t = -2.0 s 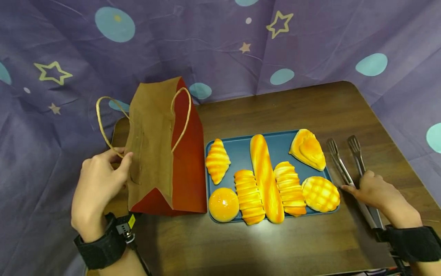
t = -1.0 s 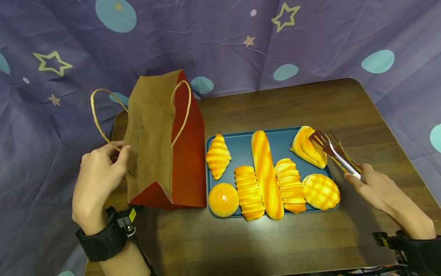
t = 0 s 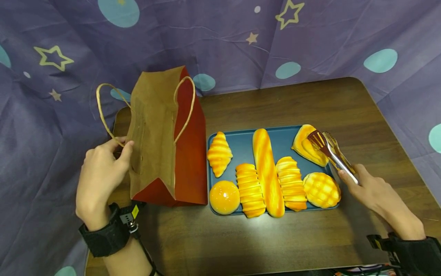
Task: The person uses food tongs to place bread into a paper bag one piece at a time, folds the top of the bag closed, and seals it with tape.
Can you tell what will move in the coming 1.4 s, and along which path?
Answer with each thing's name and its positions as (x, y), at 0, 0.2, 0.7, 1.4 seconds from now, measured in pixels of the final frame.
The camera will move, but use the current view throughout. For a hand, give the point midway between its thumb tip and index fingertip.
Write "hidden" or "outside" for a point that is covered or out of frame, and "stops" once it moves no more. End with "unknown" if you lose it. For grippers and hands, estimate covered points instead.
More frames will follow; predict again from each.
metal tongs with white handles: (345, 165) (345, 165) (343, 169) (347, 154)
triangular pastry: (309, 146) (310, 145) (309, 145) (310, 129)

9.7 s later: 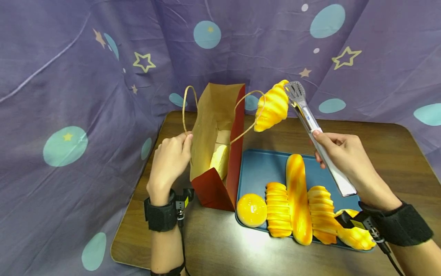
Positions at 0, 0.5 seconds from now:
metal tongs with white handles: (316, 134) (319, 115)
croissant: (272, 106) (277, 83)
right hand: (318, 138) (319, 123)

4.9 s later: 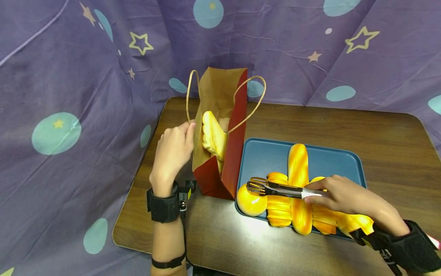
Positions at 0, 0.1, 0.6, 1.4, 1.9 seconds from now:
metal tongs with white handles: (296, 192) (296, 191) (302, 190) (311, 182) (293, 152)
round bun: (252, 199) (251, 199) (251, 201) (242, 198) (221, 141)
right hand: (309, 198) (310, 197) (322, 197) (336, 189) (318, 172)

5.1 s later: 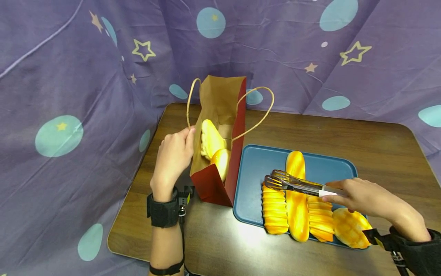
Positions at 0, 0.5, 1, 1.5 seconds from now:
metal tongs with white handles: (311, 189) (311, 188) (308, 191) (298, 188)
ridged bread roll: (275, 207) (275, 207) (268, 214) (256, 226)

